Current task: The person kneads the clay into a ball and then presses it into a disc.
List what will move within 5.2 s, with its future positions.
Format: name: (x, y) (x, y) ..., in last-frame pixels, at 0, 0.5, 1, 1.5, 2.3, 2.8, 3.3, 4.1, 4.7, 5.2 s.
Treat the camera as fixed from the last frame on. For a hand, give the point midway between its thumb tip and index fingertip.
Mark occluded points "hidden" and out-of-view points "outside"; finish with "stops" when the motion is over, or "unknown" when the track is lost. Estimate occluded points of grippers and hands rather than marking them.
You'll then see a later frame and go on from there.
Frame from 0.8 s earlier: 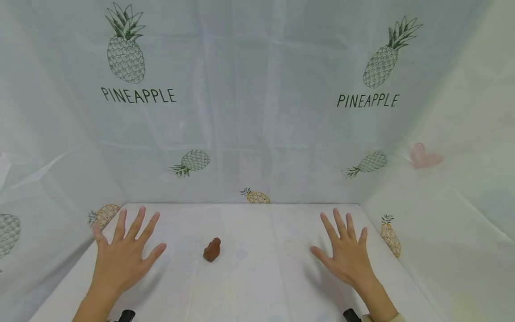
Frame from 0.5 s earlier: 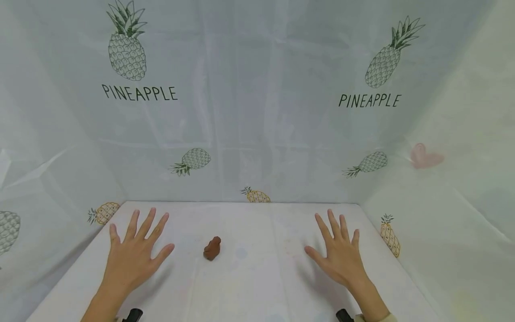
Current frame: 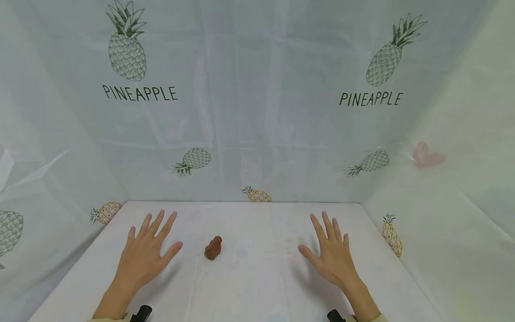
brown lump of clay: (213, 249) (213, 249) (213, 249) (213, 249) (213, 249) (213, 246) (215, 245) (224, 238) (236, 230) (247, 225)
left hand: (176, 232) (185, 234) (193, 237) (201, 238) (215, 244) (218, 248) (220, 247) (229, 239) (241, 229) (251, 225)
right hand: (308, 233) (306, 231) (300, 230) (292, 232) (284, 233) (283, 232) (283, 232) (285, 219) (288, 210) (288, 203)

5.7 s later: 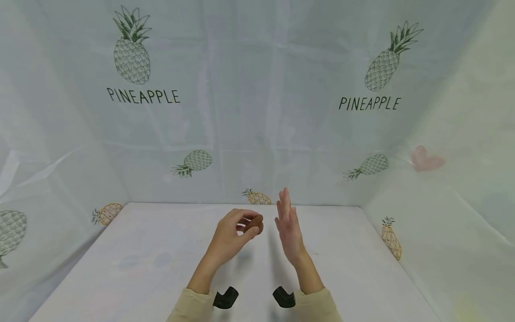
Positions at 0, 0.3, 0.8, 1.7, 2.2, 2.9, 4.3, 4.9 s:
brown lump of clay: (254, 224) (257, 225) (261, 225) (268, 231) (271, 234) (270, 238) (255, 243) (248, 246)
left hand: (260, 225) (262, 225) (265, 225) (273, 232) (275, 235) (275, 228) (232, 202) (221, 200)
right hand: (291, 199) (290, 198) (291, 195) (293, 195) (292, 195) (294, 195) (279, 200) (266, 210)

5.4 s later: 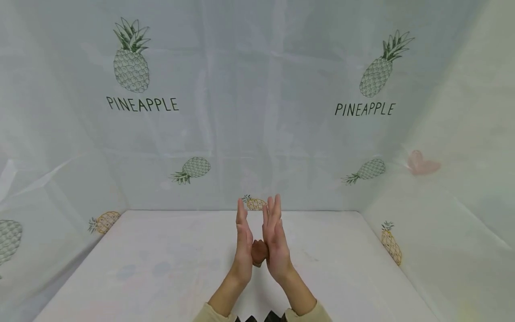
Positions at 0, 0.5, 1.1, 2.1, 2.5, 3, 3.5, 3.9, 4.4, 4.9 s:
brown lump of clay: (259, 252) (249, 251) (260, 252) (255, 254) (257, 255) (243, 255) (254, 258) (263, 257) (251, 258) (246, 257)
left hand: (238, 214) (225, 210) (238, 215) (236, 213) (236, 217) (222, 209) (233, 217) (244, 225) (231, 219) (225, 214)
right hand: (280, 209) (266, 213) (284, 208) (276, 210) (276, 211) (259, 217) (276, 211) (287, 207) (266, 215) (265, 215)

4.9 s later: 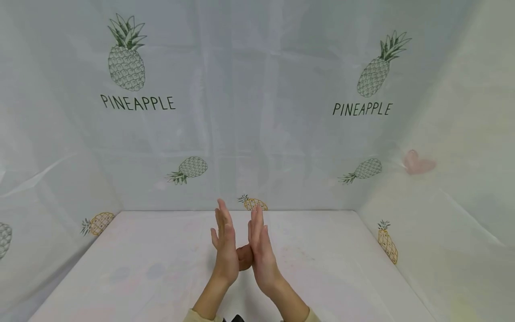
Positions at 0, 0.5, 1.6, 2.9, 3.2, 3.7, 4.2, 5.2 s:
brown lump of clay: (245, 258) (264, 257) (251, 256) (242, 258) (249, 257) (261, 258) (243, 259) (262, 256)
left hand: (223, 215) (248, 224) (233, 218) (221, 214) (230, 218) (242, 223) (223, 213) (245, 223)
right hand: (264, 215) (288, 206) (269, 214) (258, 218) (271, 214) (281, 208) (257, 216) (280, 208)

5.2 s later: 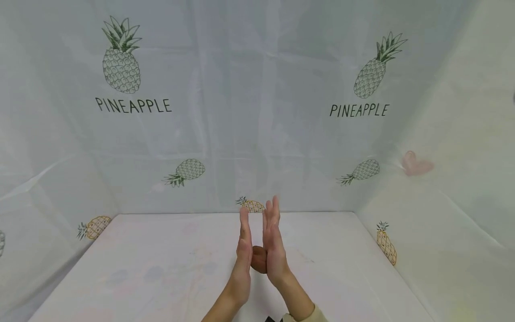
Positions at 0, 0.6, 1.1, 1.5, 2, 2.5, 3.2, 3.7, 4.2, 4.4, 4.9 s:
brown lump of clay: (259, 259) (238, 259) (257, 257) (253, 256) (236, 259) (258, 257) (243, 260) (241, 258) (261, 260) (258, 261) (233, 263)
left hand: (242, 226) (216, 216) (238, 224) (232, 223) (215, 215) (240, 225) (225, 219) (221, 217) (244, 227) (240, 226) (209, 213)
right hand: (277, 211) (254, 220) (276, 211) (269, 213) (253, 221) (279, 210) (256, 218) (259, 218) (279, 209) (274, 210) (244, 225)

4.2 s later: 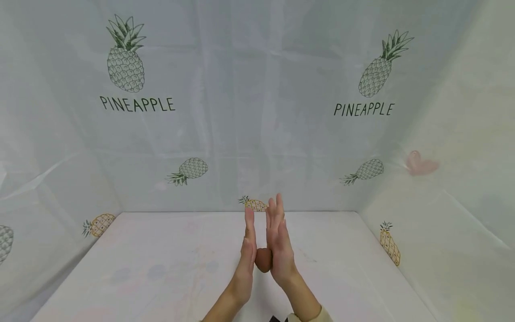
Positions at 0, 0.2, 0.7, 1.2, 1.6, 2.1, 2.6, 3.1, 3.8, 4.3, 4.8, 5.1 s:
brown lump of clay: (264, 259) (261, 261) (236, 262) (246, 261) (261, 261) (259, 262) (245, 262) (261, 261) (252, 263) (248, 261) (259, 264) (253, 265)
left hand: (247, 226) (244, 225) (213, 212) (228, 219) (248, 226) (247, 230) (229, 217) (247, 226) (238, 221) (232, 219) (246, 226) (236, 222)
right hand: (283, 208) (277, 210) (247, 224) (261, 218) (282, 211) (273, 212) (258, 219) (280, 210) (261, 217) (265, 216) (271, 212) (259, 217)

